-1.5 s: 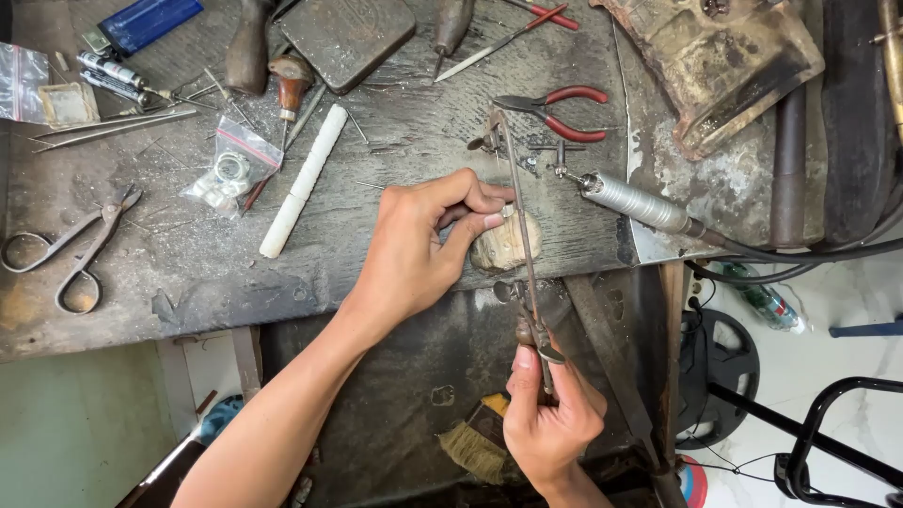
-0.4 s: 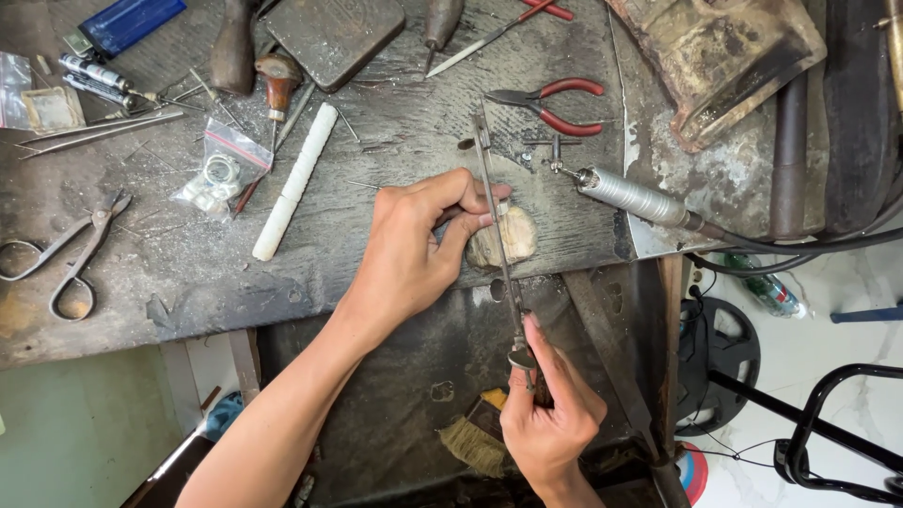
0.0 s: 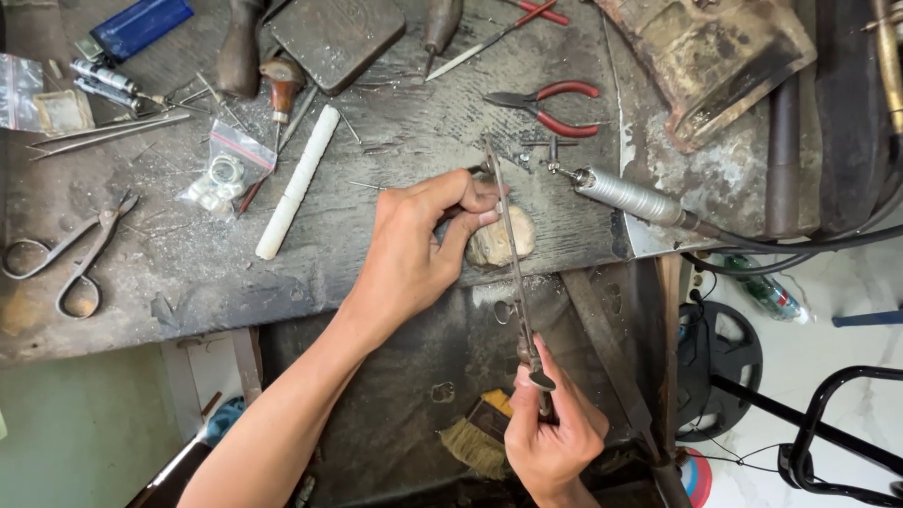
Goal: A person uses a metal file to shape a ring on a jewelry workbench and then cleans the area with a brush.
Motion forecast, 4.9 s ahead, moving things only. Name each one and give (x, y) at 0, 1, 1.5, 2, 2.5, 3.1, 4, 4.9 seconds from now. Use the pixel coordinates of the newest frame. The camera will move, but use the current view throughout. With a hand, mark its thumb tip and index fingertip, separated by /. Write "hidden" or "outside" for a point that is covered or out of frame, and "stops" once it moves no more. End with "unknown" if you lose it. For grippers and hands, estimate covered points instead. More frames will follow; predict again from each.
jeweler's saw with wooden handle: (519, 289) (526, 264) (527, 271) (533, 277) (540, 245) (537, 268) stops
right hand: (528, 370)/(541, 345) (527, 351)/(526, 336) (530, 362)/(545, 332) (531, 370)/(533, 346) (537, 346)/(545, 315) (538, 367)/(543, 337) (535, 367)/(542, 332) (535, 371)/(540, 339)

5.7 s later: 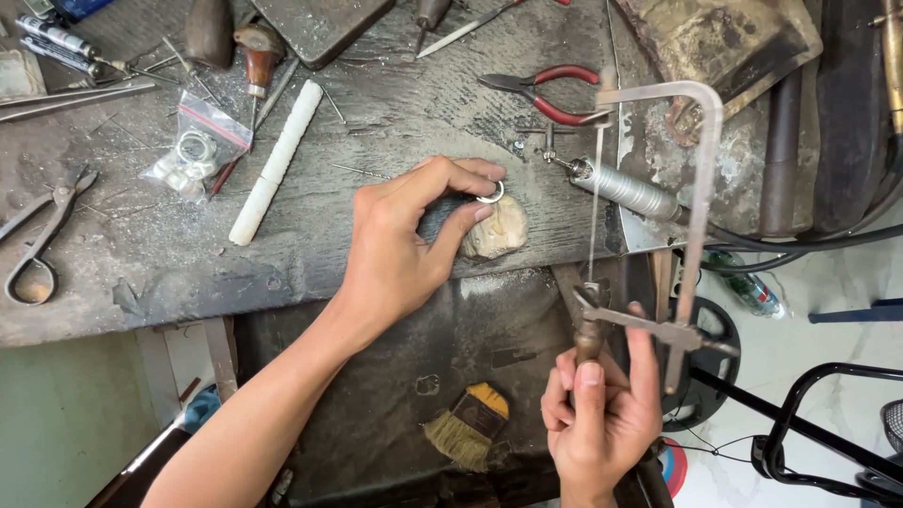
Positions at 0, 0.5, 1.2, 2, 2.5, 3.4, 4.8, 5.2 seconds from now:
jeweler's saw with wooden handle: (642, 247) (653, 242) (528, 241) (526, 237) (528, 234) (535, 273) (546, 265) (500, 264)
left hand: (488, 204)/(484, 198) (489, 204)/(480, 201) (489, 204)/(467, 214) (488, 204)/(470, 217) (486, 202)/(468, 215) (486, 203)/(467, 215) (490, 202)/(490, 205) (472, 205)/(460, 211)
right hand: (589, 366)/(635, 309) (591, 357)/(641, 294) (525, 346)/(530, 317) (520, 342)/(528, 310) (521, 342)/(533, 309) (532, 375)/(541, 342) (549, 360)/(550, 334) (531, 346)/(545, 321)

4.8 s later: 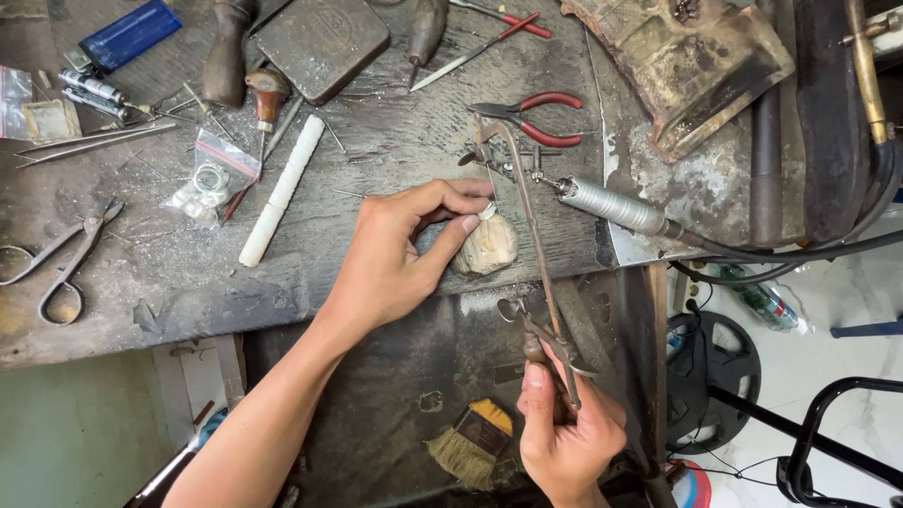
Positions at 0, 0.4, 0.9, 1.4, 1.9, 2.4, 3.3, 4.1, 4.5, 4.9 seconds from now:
jeweler's saw with wooden handle: (536, 278) (492, 278) (481, 271) (480, 274) (481, 274) (480, 273) (475, 274) (475, 274) (478, 274) (484, 275)
left hand: (476, 219)/(476, 222) (460, 222)/(448, 228) (471, 218)/(481, 210) (472, 218)/(482, 212) (473, 218)/(491, 198) (473, 216)/(490, 197) (475, 218)/(487, 209) (473, 216)/(487, 205) (474, 217)/(485, 207) (471, 219)/(447, 240)
right hand: (540, 370)/(542, 345) (524, 357)/(535, 331) (511, 352)/(528, 325) (512, 354)/(526, 327) (512, 353)/(526, 326) (511, 355)/(525, 327) (508, 354)/(522, 330) (510, 355)/(521, 330) (511, 355)/(522, 330) (517, 358)/(527, 331)

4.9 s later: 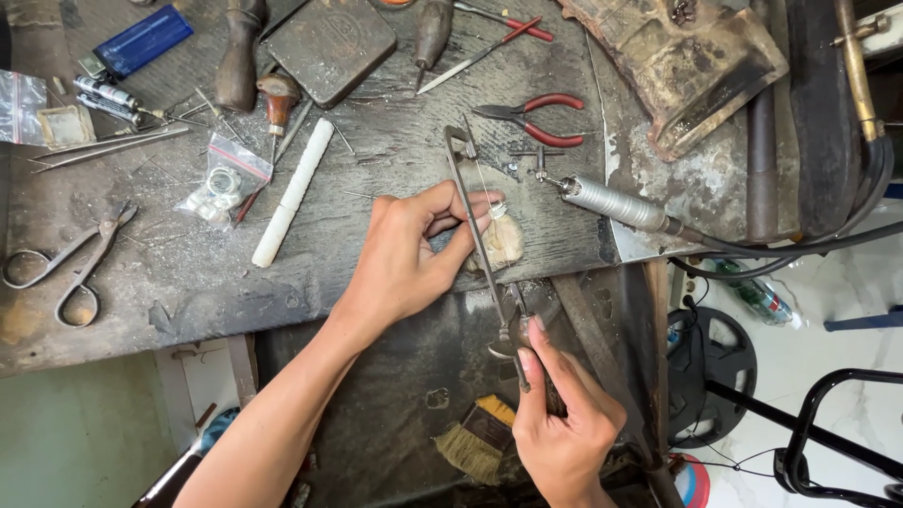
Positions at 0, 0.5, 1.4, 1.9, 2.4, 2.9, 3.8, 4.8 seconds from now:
jeweler's saw with wooden handle: (492, 274) (496, 288) (493, 287) (533, 311) (534, 272) (501, 268) (521, 278) (524, 297)
left hand: (480, 219)/(457, 240) (473, 221)/(461, 238) (477, 217)/(499, 195) (484, 219)/(469, 236) (487, 220)/(485, 223) (476, 220)/(459, 235) stops
right hand: (526, 353)/(535, 327) (528, 367)/(540, 340) (527, 364)/(540, 341) (549, 386)/(565, 362) (548, 363)/(565, 332) (533, 352)/(542, 322) (537, 371)/(535, 348) (543, 383)/(552, 350)

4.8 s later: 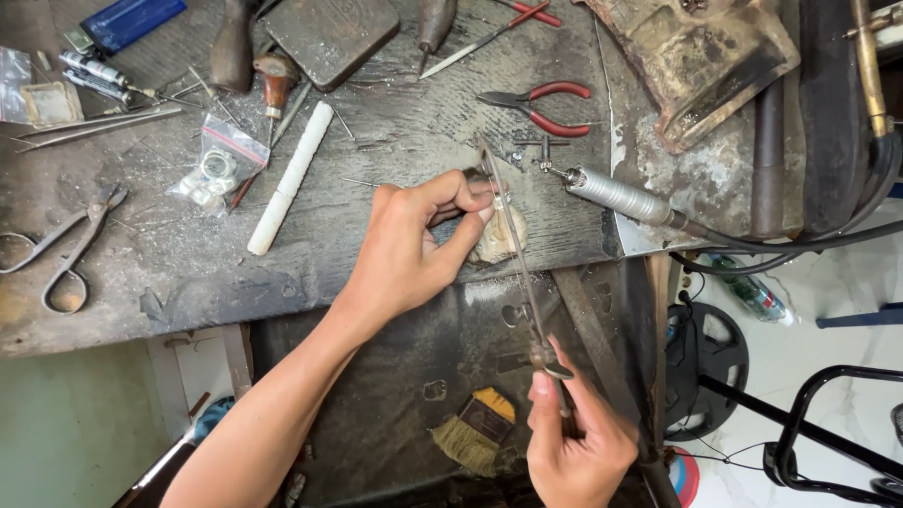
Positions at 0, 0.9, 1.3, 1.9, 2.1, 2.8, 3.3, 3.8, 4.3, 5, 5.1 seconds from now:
jeweler's saw with wooden handle: (526, 289) (586, 259) (591, 250) (595, 249) (588, 250) (520, 249) (519, 254) (578, 280) (631, 210) (566, 68) (563, 64)
left hand: (486, 209)/(468, 221) (487, 210)/(470, 222) (485, 210)/(481, 224) (495, 212)/(487, 204) (496, 213)/(497, 190) (491, 210)/(473, 219) (489, 210)/(471, 222) (491, 210)/(468, 223) (496, 215)/(492, 201) (501, 220)/(493, 200) (503, 224)/(492, 202)
right hand: (545, 377)/(554, 344) (576, 363)/(583, 337) (577, 352)/(583, 329) (583, 349)/(588, 322) (574, 355)/(584, 326) (532, 339)/(539, 313) (532, 348)/(537, 326) (568, 386)/(560, 366) (703, 259)/(729, 238) (645, 97)/(658, 67) (638, 112)/(664, 79)

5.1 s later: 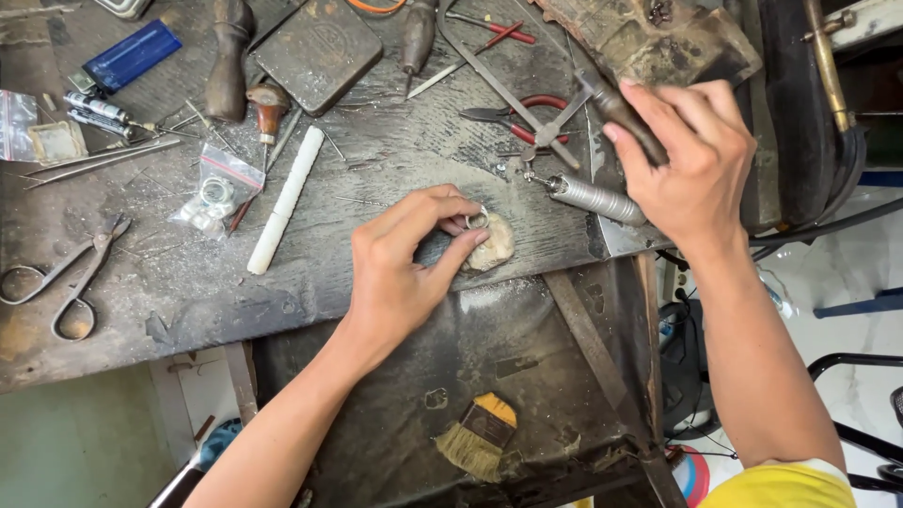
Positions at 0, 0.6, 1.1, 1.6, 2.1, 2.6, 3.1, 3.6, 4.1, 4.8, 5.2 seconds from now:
silver ring: (476, 217) (465, 270) (462, 314) (457, 294) (466, 284) (466, 267) (451, 260) (433, 264) stops
short yellow-handled brush: (480, 435) (480, 435) (536, 311) (529, 313) (550, 315) (483, 412) (499, 416) (499, 416) (499, 416) (499, 416) hidden
left hand: (486, 232)/(475, 212) (477, 291)/(459, 259) (474, 329)/(458, 307) (468, 292)/(466, 279) (475, 298)/(474, 270) (465, 279)/(469, 259) (460, 275)/(457, 274) (533, 386)/(561, 387) (489, 357)/(479, 330) (520, 375)/(517, 359) (473, 359)/(528, 339)
right hand: (610, 120)/(631, 88) (474, 465)/(490, 404) (548, 322)/(569, 297) (539, 314)/(543, 303) (554, 315)/(557, 296) (483, 412)/(474, 379) (513, 374)/(506, 345) (557, 353)/(471, 344) (524, 392)/(509, 354) (527, 375)/(523, 350) (507, 502)/(479, 424)

